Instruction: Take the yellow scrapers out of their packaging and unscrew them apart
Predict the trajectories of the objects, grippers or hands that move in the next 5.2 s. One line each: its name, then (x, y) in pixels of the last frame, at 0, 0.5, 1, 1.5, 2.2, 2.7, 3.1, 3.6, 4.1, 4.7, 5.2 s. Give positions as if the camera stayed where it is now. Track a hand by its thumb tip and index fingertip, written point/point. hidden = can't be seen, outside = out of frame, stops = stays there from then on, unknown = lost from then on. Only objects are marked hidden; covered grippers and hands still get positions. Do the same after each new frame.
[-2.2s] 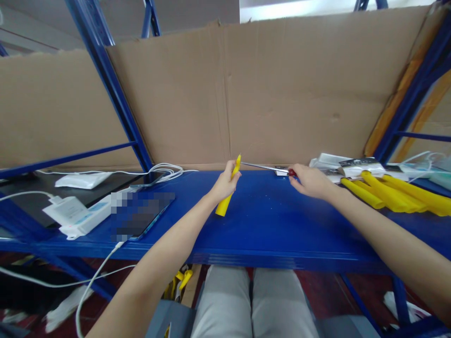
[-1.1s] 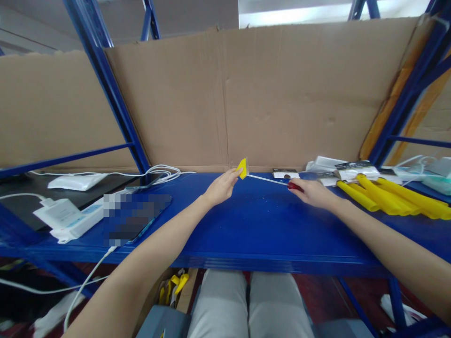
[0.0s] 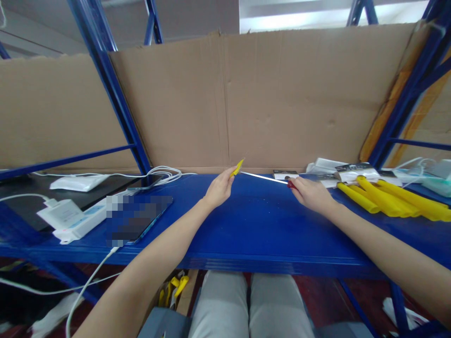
yellow scraper: (237, 170) (235, 170) (235, 173) (224, 201) (226, 203) (226, 201) (226, 201) (227, 201) stops
left hand: (233, 177)/(238, 168) (233, 176)/(236, 166) (236, 177)/(238, 168) (239, 184)/(238, 178) stops

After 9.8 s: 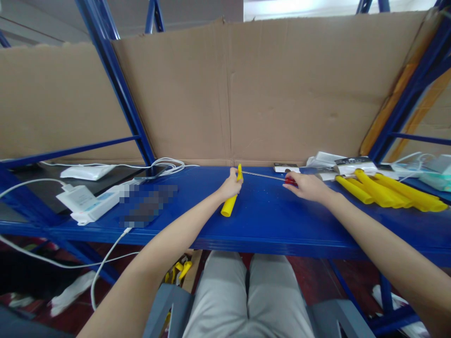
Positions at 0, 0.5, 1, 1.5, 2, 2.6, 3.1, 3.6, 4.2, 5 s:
yellow scraper: (233, 193) (233, 193) (232, 194) (232, 194) (231, 192) (230, 191) (229, 191) (229, 191) (230, 166) (233, 165)
left hand: (241, 180)/(239, 173) (241, 180)/(240, 173) (241, 180)/(239, 173) (241, 180)/(240, 173) (239, 179)/(238, 172) (237, 178)/(237, 171) (237, 178)/(236, 171) (237, 177)/(237, 170) (235, 166)/(236, 158) (235, 169)/(238, 162)

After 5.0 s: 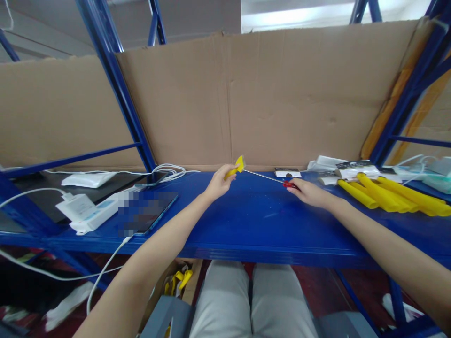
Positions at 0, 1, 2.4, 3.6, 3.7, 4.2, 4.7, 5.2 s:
yellow scraper: (233, 171) (232, 169) (233, 172) (229, 169) (229, 169) (227, 187) (228, 194) (228, 195)

